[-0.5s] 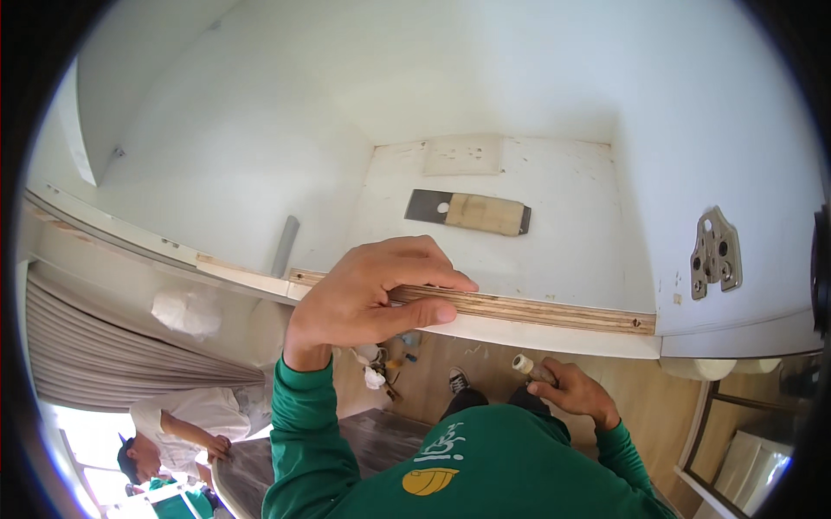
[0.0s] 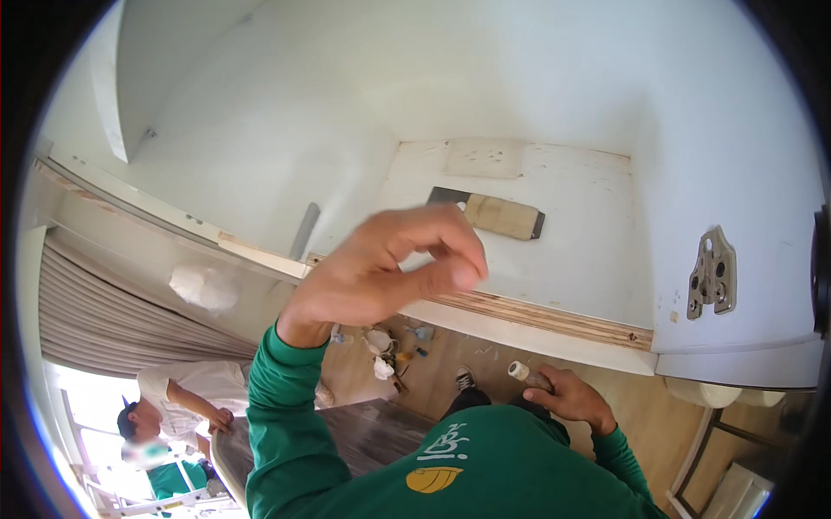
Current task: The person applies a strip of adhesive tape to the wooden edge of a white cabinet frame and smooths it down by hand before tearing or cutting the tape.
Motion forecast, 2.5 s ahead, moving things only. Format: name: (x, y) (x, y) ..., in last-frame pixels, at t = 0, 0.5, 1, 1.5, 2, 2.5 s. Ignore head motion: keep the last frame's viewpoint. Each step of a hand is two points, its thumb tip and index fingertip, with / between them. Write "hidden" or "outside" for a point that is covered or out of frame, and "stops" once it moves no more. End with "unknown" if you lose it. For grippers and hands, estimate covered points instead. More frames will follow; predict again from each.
brown roll of tape with a white core: (532, 378) (528, 388) (322, 399) (287, 358) (264, 346) (267, 347)
metal scraper blade with tape-wrapped grip: (487, 214) (487, 214) (487, 214) (487, 214) (485, 210) (440, 214)
left hand: (463, 273)/(480, 254) (392, 471)/(430, 418) (327, 425)/(356, 383) (315, 367)/(297, 337) (286, 361)/(288, 334) (276, 370)/(290, 342)
right hand: (525, 395)/(527, 378) (521, 407)/(530, 390) (379, 428)/(382, 398) (506, 209)/(538, 182) (506, 234)/(523, 196) (463, 257)/(504, 203)

